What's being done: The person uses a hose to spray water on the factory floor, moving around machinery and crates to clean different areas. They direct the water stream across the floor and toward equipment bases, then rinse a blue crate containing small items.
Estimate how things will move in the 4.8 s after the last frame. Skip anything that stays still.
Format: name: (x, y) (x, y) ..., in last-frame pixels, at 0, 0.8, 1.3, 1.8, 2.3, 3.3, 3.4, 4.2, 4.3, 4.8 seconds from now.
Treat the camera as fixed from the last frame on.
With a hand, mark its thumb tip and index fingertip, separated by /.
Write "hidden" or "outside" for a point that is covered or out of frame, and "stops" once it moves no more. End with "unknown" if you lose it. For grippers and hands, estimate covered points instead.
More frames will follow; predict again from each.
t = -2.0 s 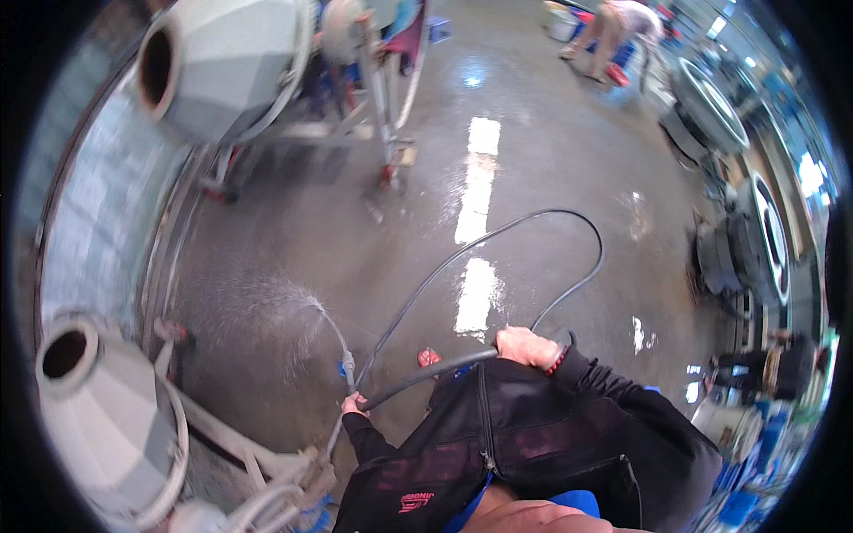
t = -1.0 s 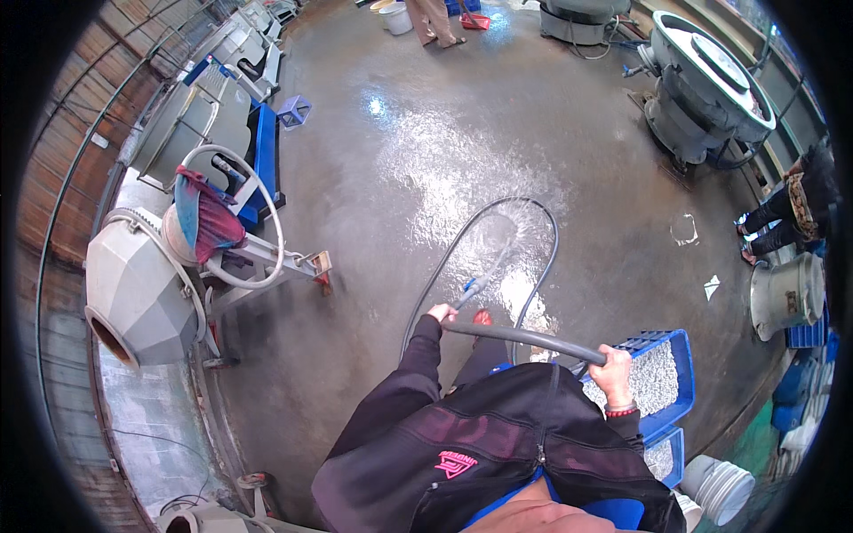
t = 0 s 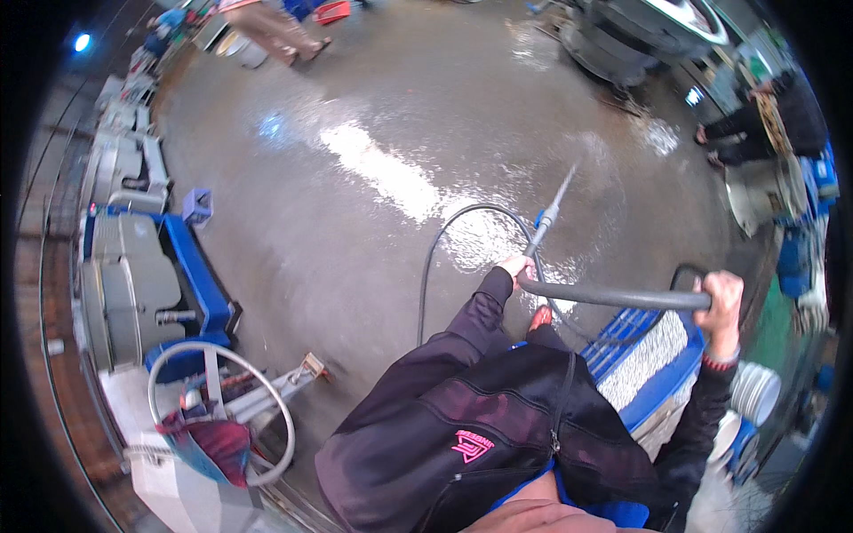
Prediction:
long dark gray hose with blue-valve nozzle: (610, 296) (676, 207) (681, 162) (651, 111) (623, 71) (526, 22) (526, 22) (526, 5) (527, 4) outside
left hand: (530, 264)/(528, 265) (594, 203)/(592, 203) (607, 156)/(605, 154) (586, 112)/(587, 112) (560, 60)/(555, 58) (500, 23)/(496, 24) (500, 24)/(496, 24) (503, 10)/(499, 12) (503, 10)/(500, 11) (503, 2)/(500, 3)
right hand: (700, 282)/(708, 291) (729, 155)/(737, 156) (730, 133)/(738, 134) (699, 100)/(697, 100) (669, 71)/(669, 73) (568, 16)/(569, 16) (567, 15)/(569, 16) outside outside outside

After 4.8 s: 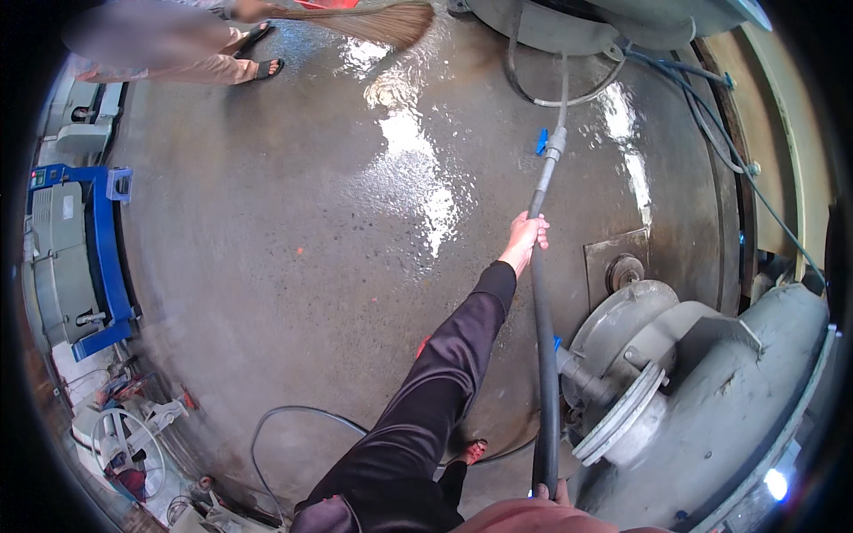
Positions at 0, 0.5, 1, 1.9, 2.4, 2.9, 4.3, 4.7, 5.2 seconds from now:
long dark gray hose with blue-valve nozzle: (546, 353) (533, 340) (525, 356) (517, 292) (584, 234) (567, 155) (726, 188) (724, 184) (728, 177)
left hand: (543, 225)/(538, 217) (520, 225)/(514, 217) (524, 229)/(516, 218) (492, 137)/(494, 141) (606, 100)/(601, 99) (614, 120)/(597, 112) (718, 204)/(715, 203) (711, 221)/(707, 223) (701, 223)/(696, 224)
right hand: (538, 482)/(540, 490) (529, 483)/(530, 487) (513, 496)/(514, 504) (565, 490)/(541, 512) (559, 386)/(526, 393) (565, 283)/(517, 283) (749, 208)/(751, 190) (750, 194)/(749, 175) (761, 169)/(759, 163)

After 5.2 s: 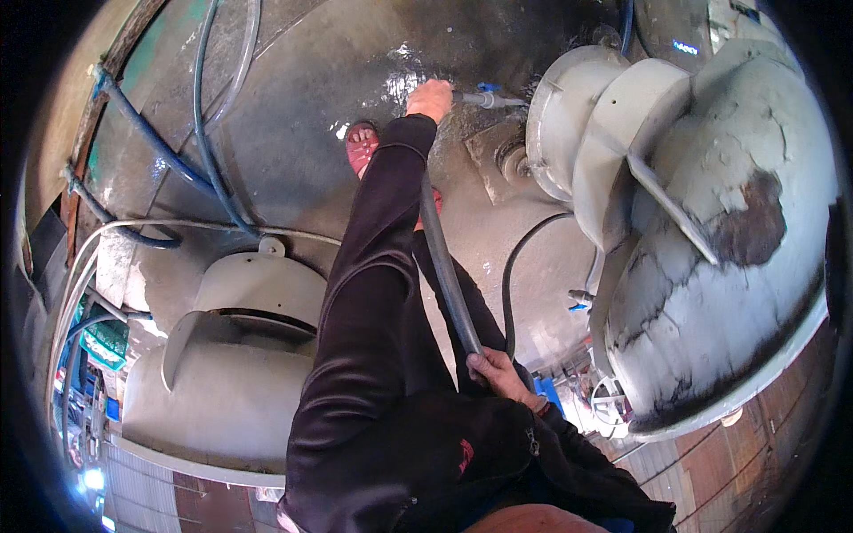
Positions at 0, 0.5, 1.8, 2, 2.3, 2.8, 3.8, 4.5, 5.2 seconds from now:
long dark gray hose with blue-valve nozzle: (445, 273) (446, 245) (400, 339) (402, 334) (390, 281) (311, 227) (247, 218) (314, 182) (389, 282)
left hand: (443, 94)/(442, 94) (464, 95)/(462, 99) (362, 180)/(353, 174) (310, 221)/(300, 223) (294, 258)/(294, 255) (248, 279)/(251, 287) (204, 250)/(211, 252) (314, 256)/(314, 251) (368, 291)/(367, 278)
right hand: (470, 357)/(469, 367) (457, 324)/(458, 342) (462, 406)/(467, 400) (486, 378)/(488, 379) (507, 287)/(509, 301) (388, 128)/(412, 139) (308, 187)/(330, 147) (329, 33)/(348, 32) unknown

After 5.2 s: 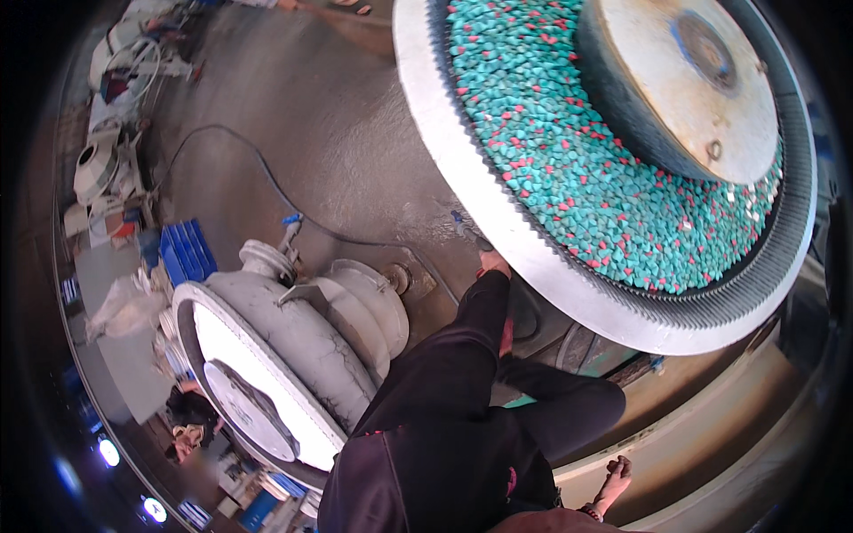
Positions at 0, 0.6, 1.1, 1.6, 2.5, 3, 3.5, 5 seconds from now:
long dark gray hose with blue-valve nozzle: (482, 244) (524, 309) (534, 312) (531, 344) (540, 372) (522, 379) (517, 374) (498, 415)
left hand: (499, 237)/(500, 241) (476, 281)/(475, 285) (482, 308)/(483, 311) (499, 359)/(500, 361) (503, 393)/(497, 397) (476, 389)/(471, 388) (465, 386)/(462, 386) (470, 410)/(470, 407)
right hand: (619, 460)/(615, 458) (631, 425)/(628, 426) (664, 382)/(662, 383) (576, 401)/(586, 370) (578, 411)/(582, 377) (574, 414)/(570, 385) (578, 410)/(572, 383) (518, 414)/(496, 402)

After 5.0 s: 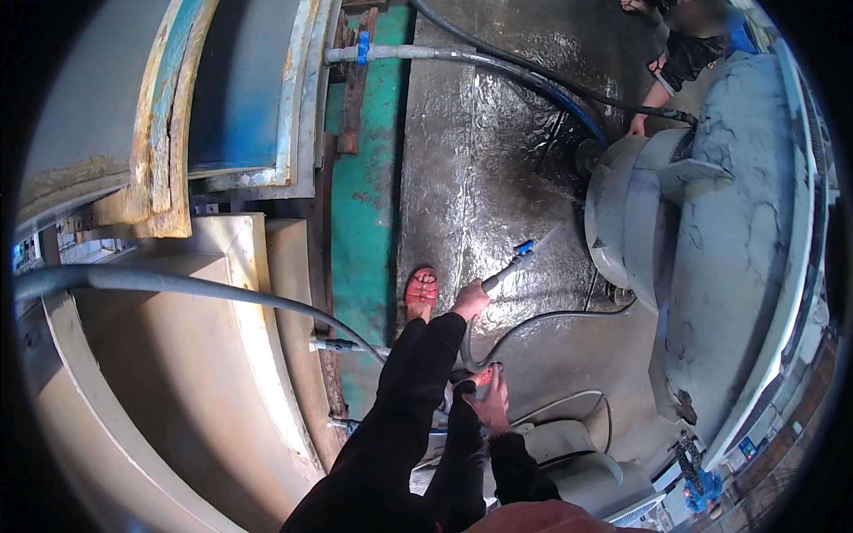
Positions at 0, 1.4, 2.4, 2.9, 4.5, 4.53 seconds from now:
long dark gray hose with blue-valve nozzle: (469, 357) (456, 352) (442, 312) (476, 242) (523, 169) (521, 171)
left hand: (484, 297)/(483, 293) (481, 298)/(470, 298) (440, 241)/(431, 237) (472, 154)/(459, 149) (536, 93)/(517, 76) (534, 101)/(516, 83)
right hand: (466, 398)/(494, 371) (467, 371)/(469, 375) (461, 334)/(468, 335) (506, 281)/(506, 282) (536, 209)/(536, 216) (533, 215)/(533, 222)

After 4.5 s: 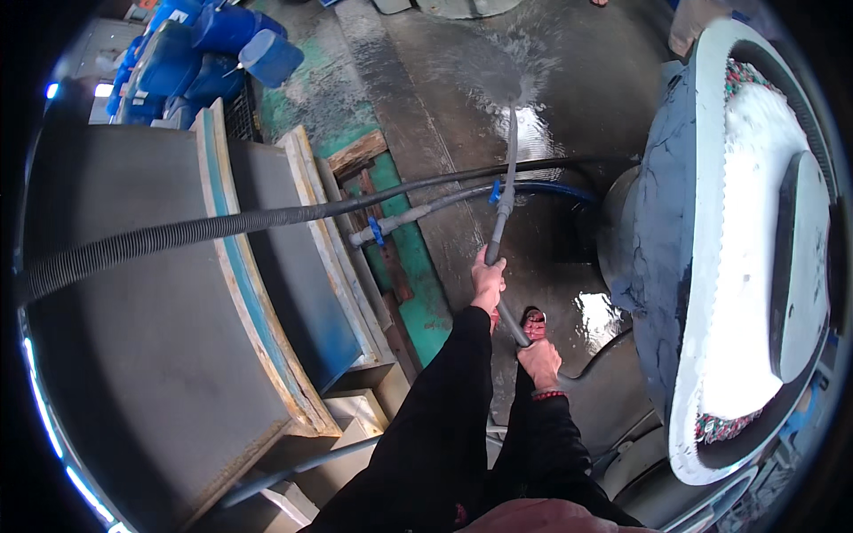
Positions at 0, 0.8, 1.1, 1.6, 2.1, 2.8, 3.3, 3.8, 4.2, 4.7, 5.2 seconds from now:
long dark gray hose with blue-valve nozzle: (512, 322) (502, 381) (505, 424) (570, 444) (538, 451) (541, 454) (577, 470) (574, 498) (594, 499) (590, 514) (581, 491)
left hand: (505, 261)/(489, 246) (509, 325)/(506, 312) (518, 381)/(516, 366) (585, 405)/(581, 400) (542, 415)/(540, 416) (575, 441)/(583, 433) (571, 478)/(579, 474) (566, 514)/(578, 500) (587, 513)/(596, 502) (580, 517)/(585, 514) (569, 498)/(574, 493)
right hand: (527, 350)/(533, 349) (517, 405)/(519, 408) (522, 450)/(521, 450) (579, 469)/(579, 468) (553, 470)/(552, 469) (530, 458)/(540, 445) (598, 464)/(587, 457) (595, 493)/(588, 491) (600, 505)/(601, 491) (588, 508)/(583, 493) (542, 509)/(541, 507)

